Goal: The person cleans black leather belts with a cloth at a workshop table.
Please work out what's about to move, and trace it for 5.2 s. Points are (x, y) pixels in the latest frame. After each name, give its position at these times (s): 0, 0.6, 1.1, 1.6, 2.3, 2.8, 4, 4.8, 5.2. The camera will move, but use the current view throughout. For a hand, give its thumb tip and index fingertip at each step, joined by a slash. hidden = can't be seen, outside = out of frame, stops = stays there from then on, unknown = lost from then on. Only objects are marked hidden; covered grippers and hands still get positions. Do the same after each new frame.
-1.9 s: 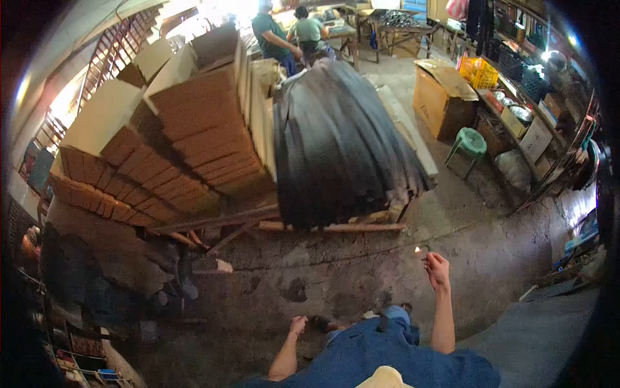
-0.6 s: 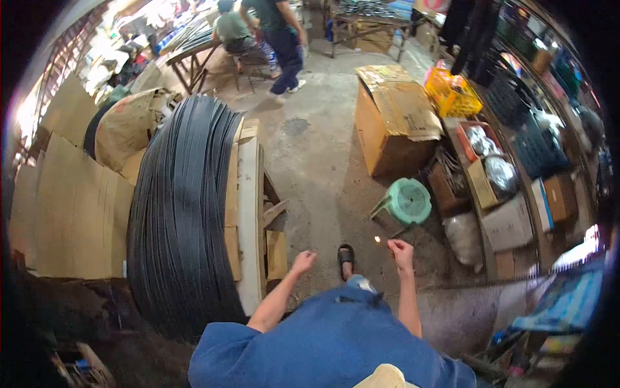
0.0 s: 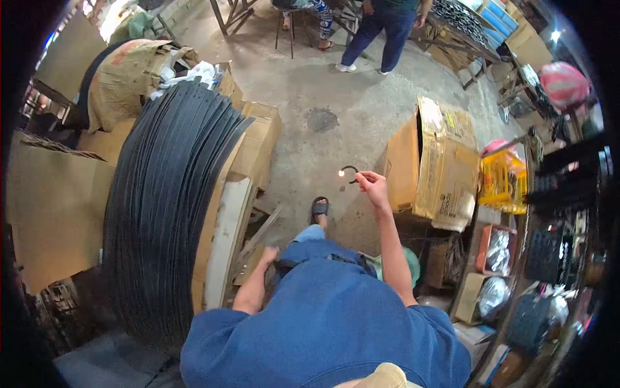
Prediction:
curved green incense coil piece with lit tip: (350, 168) (333, 64) (284, 31) (242, 3) outside outside outside outside outside
left hand: (278, 247)/(279, 253) (299, 119)/(297, 126) (284, 89)/(285, 95) (231, 40)/(232, 44) (200, 40)/(202, 42) (177, 26)/(177, 28) outside outside outside
right hand: (356, 176)/(357, 176) (338, 63)/(336, 68) (289, 29)/(290, 31) (246, 2)/(245, 3) outside outside outside outside outside

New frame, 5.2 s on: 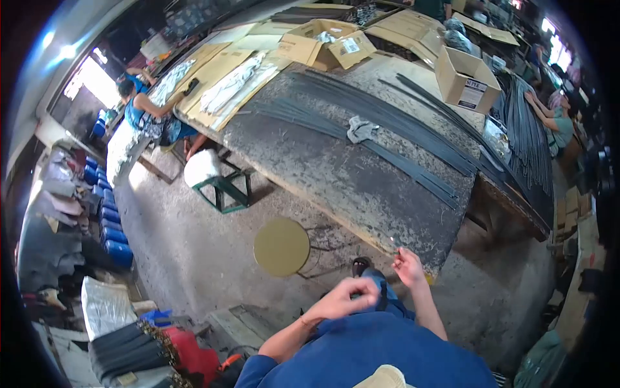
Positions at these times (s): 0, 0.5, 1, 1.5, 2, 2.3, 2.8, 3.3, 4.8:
curved green incense coil piece with lit tip: (395, 247) (426, 219) (400, 217) (394, 214) (396, 218) (398, 227) (387, 308) (417, 253) (425, 244)
grey cloth: (361, 129) (361, 129) (361, 129) (361, 129) (373, 139) (374, 190) (343, 194) stops
left hand: (374, 299)/(371, 301) (342, 207)/(342, 202) (339, 117)/(339, 111) (334, 116)/(337, 109) (364, 147)/(366, 140) (364, 188)/(368, 183) (330, 129)/(332, 120) (353, 124)/(354, 122) (447, 8)/outside
right hand: (400, 248)/(397, 249) (431, 218)/(429, 219) (403, 220)/(402, 220) (397, 217)/(396, 217) (398, 222)/(398, 221) (397, 232)/(396, 232) (382, 310)/(380, 309) (411, 254)/(410, 255) (420, 246)/(420, 247)

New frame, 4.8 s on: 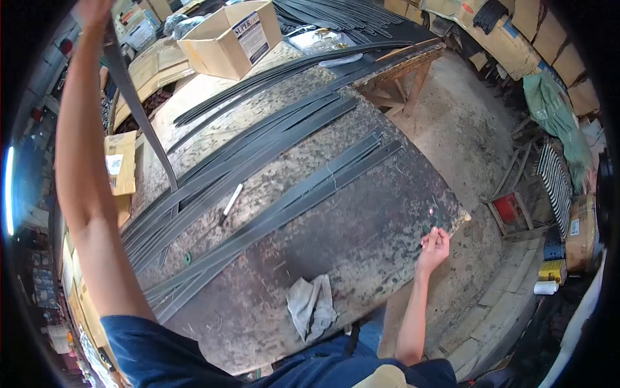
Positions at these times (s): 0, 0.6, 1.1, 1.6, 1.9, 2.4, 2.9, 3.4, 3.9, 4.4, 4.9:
curved green incense coil piece with lit tip: (435, 219) (505, 240) (498, 295) hidden hidden hidden hidden hidden (447, 167) (447, 166) (466, 150)
black leather belt: (124, 82) (312, 219) (305, 259) (274, 227) (257, 223) (222, 266) (260, 303) (256, 293) (253, 295) (256, 297) (276, 290)
right hand: (435, 229)/(435, 228) (498, 243)/(492, 240) (488, 294)/(480, 303) (540, 264)/(537, 270) (546, 275)/(542, 280) (535, 277)/(531, 282) (436, 204)/(428, 214) (441, 172)/(439, 183) (444, 167)/(443, 177) (444, 166)/(445, 178) (462, 154)/(457, 160)

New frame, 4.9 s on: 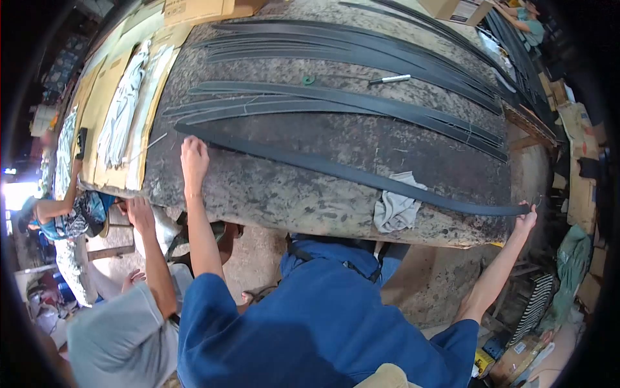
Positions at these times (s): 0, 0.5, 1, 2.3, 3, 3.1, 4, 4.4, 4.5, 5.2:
curved green incense coil piece with lit tip: (538, 203) (500, 174) (506, 142) (512, 152) stops
black leather belt: (347, 173) (391, 217) stops
black leather belt: hidden hidden (410, 70) (416, 87) (420, 73) (421, 64) (438, 59) (434, 51) stops
black leather belt: hidden hidden (426, 77) (422, 96) (416, 92) stops
left hand: (204, 145)/(202, 145) (362, 67)/(359, 63) (424, 75)/(422, 60) (428, 88)/(427, 81) (435, 75)/(436, 70) (435, 70)/(436, 64) (468, 80)/(468, 79) (471, 69)/(473, 64) (481, 81)/(483, 73) (483, 91)/(487, 81)
right hand: (534, 203)/(529, 203) (501, 178)/(498, 178) (505, 145)/(502, 146) (508, 153)/(506, 151) stops

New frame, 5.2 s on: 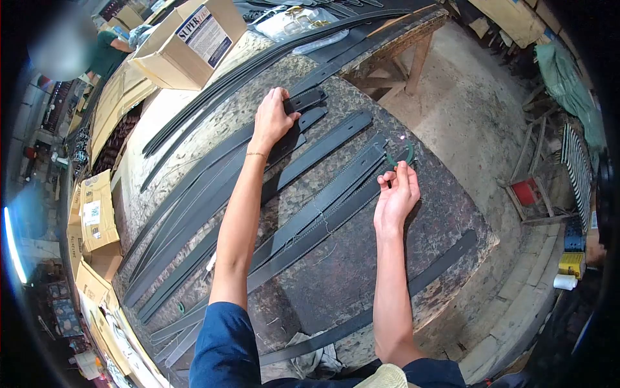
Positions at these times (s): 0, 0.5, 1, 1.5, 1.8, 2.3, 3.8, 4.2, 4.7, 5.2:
curved green incense coil piece with lit tip: (410, 152) (411, 152) (410, 152) (425, 154) (414, 153) (440, 162) (449, 147) stops
black leather belt: hidden hidden (239, 217) (260, 216) (275, 243) (262, 244) (339, 291) stops
black leather belt: (262, 195) (262, 195) (262, 195) (262, 195) (262, 195) (262, 195) (262, 195) (240, 208) (244, 209) (242, 217)
left hand: (297, 114)/(286, 96) (305, 126)/(298, 115) (346, 140)/(337, 128) (337, 177)/(330, 177) (358, 220)/(352, 208) (222, 295)/(213, 289) (219, 279)/(209, 269) (206, 238)/(204, 232) (214, 252)/(209, 240) (191, 211)/(181, 222)
right hand: (405, 162)/(399, 163) (406, 163)/(399, 163) (406, 163)/(399, 163) (417, 161)/(408, 159) (410, 162)/(398, 165) (434, 163)/(427, 166) (441, 158)/(438, 159) stops

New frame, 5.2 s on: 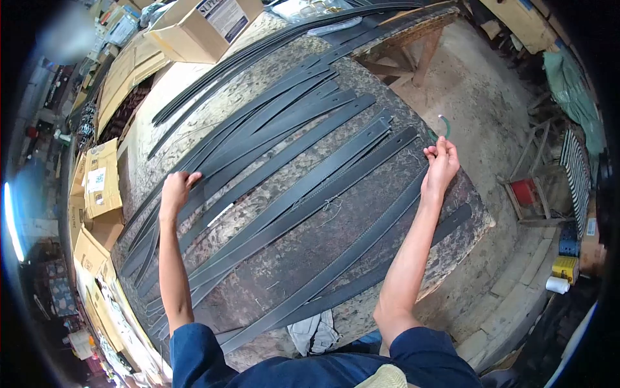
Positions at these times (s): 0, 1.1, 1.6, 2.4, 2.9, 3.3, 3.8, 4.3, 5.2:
curved green incense coil piece with lit tip: (448, 127) (436, 134) (443, 130) (429, 121) (464, 284) (442, 279) (431, 302) (452, 291) (483, 323)
grey cloth: (313, 332) (313, 332) (313, 332) (313, 332) (313, 332) (320, 319) (314, 304) (311, 310) (467, 311)
black leather belt: (250, 181) (226, 201) (210, 188) (185, 217) (185, 217) (185, 217) (185, 217) (185, 217) hidden
black leather belt: (231, 155) (205, 189) hidden hidden hidden hidden hidden hidden hidden
left hand: (200, 172)/(188, 184) (202, 233)/(195, 220) (185, 200)/(183, 208) (209, 320)/(196, 313) (252, 358)/(240, 348) (327, 343)/(321, 335) (317, 323)/(310, 318) (320, 338)/(317, 328) (465, 307)/(470, 300)
right hand: (443, 137)/(437, 139) (442, 136)/(440, 135) (445, 137)/(441, 133) (432, 124)/(431, 119) (470, 290)/(471, 280) (445, 284)/(443, 281) (430, 310)/(431, 307) (452, 300)/(453, 294) (482, 331)/(480, 324)

